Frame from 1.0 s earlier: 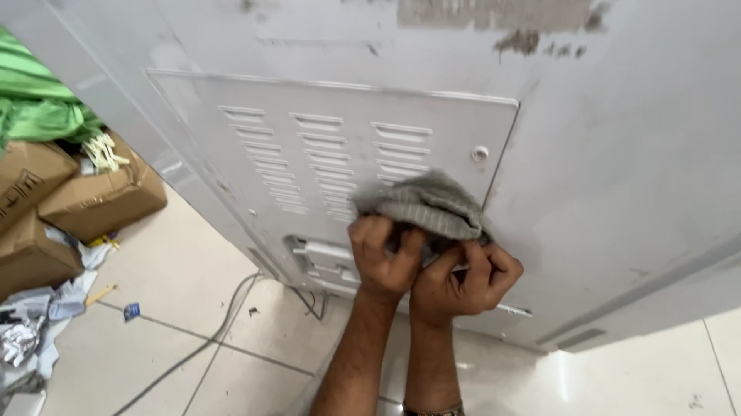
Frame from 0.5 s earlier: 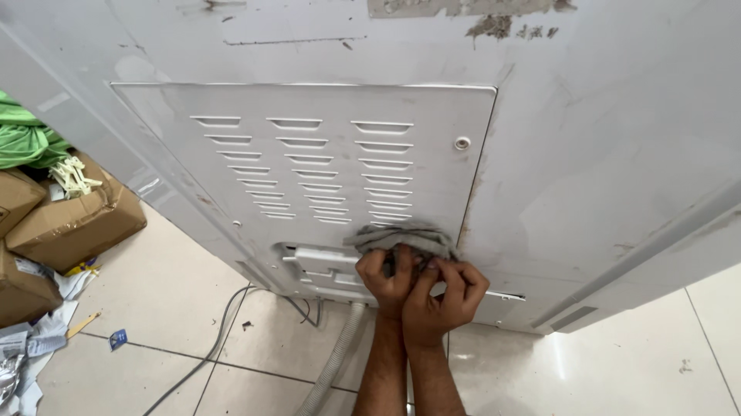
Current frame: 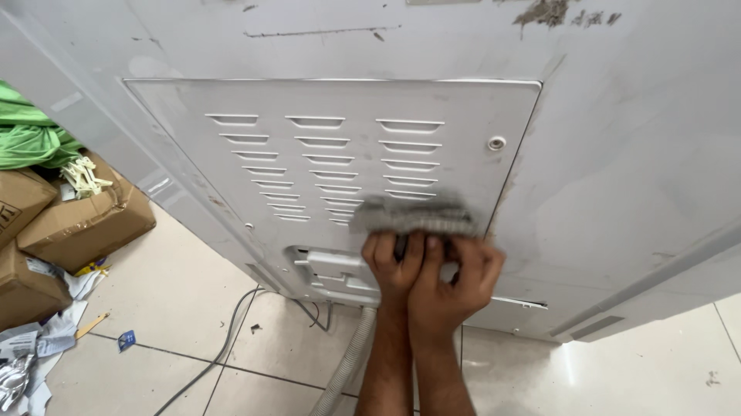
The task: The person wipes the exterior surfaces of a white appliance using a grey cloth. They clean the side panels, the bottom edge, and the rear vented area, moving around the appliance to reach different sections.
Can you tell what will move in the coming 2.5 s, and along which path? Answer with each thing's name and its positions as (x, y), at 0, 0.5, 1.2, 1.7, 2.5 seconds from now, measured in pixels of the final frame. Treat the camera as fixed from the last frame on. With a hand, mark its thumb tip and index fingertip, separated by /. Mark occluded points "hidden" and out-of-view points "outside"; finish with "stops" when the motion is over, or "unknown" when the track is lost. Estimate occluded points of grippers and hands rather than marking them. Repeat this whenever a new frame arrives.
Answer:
grey cloth: (415, 218) (409, 195) (395, 185) (392, 185) (444, 201)
left hand: (426, 228)/(420, 224) (421, 219)/(413, 207) (421, 202)/(405, 193) (410, 205)/(397, 198) (459, 217)/(449, 207)
right hand: (434, 233)/(446, 232) (438, 222)/(443, 217) (415, 208)/(429, 201) (422, 217)/(429, 211) (458, 220)/(470, 213)

